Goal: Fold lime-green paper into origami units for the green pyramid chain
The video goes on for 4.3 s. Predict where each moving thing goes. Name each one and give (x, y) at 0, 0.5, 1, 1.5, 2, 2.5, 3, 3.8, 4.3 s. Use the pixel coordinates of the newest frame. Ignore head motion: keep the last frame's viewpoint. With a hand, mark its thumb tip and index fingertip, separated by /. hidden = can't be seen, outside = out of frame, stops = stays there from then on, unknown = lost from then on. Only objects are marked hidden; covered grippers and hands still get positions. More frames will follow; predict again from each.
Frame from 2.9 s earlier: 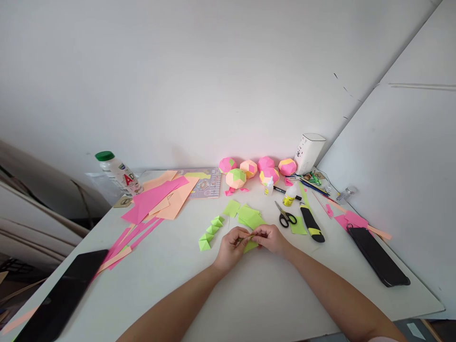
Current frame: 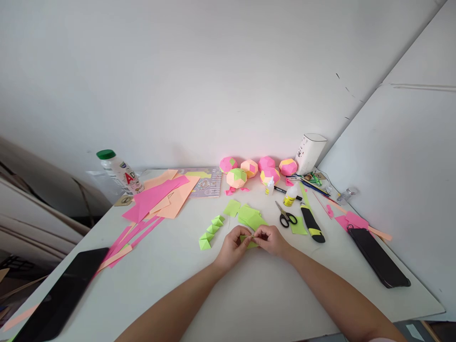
left hand: (251, 237)/(251, 238) (251, 237)/(250, 241) (252, 239)/(250, 243) (251, 239)/(242, 246) (250, 237)/(236, 248) (251, 236)/(249, 242) (248, 232)/(246, 237) (249, 234)/(243, 233) (250, 235)/(248, 230)
right hand: (252, 239)/(256, 241) (251, 240)/(254, 242) (253, 242)/(257, 246) (253, 242)/(259, 247) (253, 242)/(260, 250) (253, 239)/(259, 246) (256, 229)/(257, 232) (254, 233)/(252, 232) (255, 233)/(251, 227)

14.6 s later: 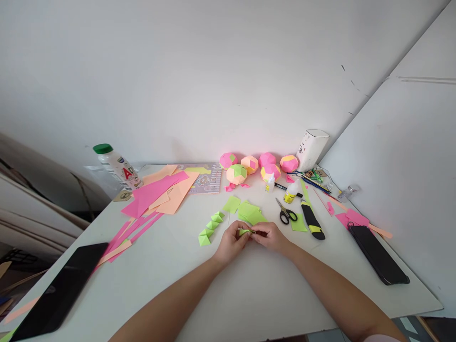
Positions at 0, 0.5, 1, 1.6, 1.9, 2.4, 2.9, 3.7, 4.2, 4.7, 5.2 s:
right hand: (251, 235)/(248, 236) (252, 235)/(251, 240) (252, 235)/(250, 240) (251, 236)/(251, 241) (251, 236)/(252, 242) (252, 238)/(255, 246) (251, 239)/(252, 243) (252, 238)/(258, 246) stops

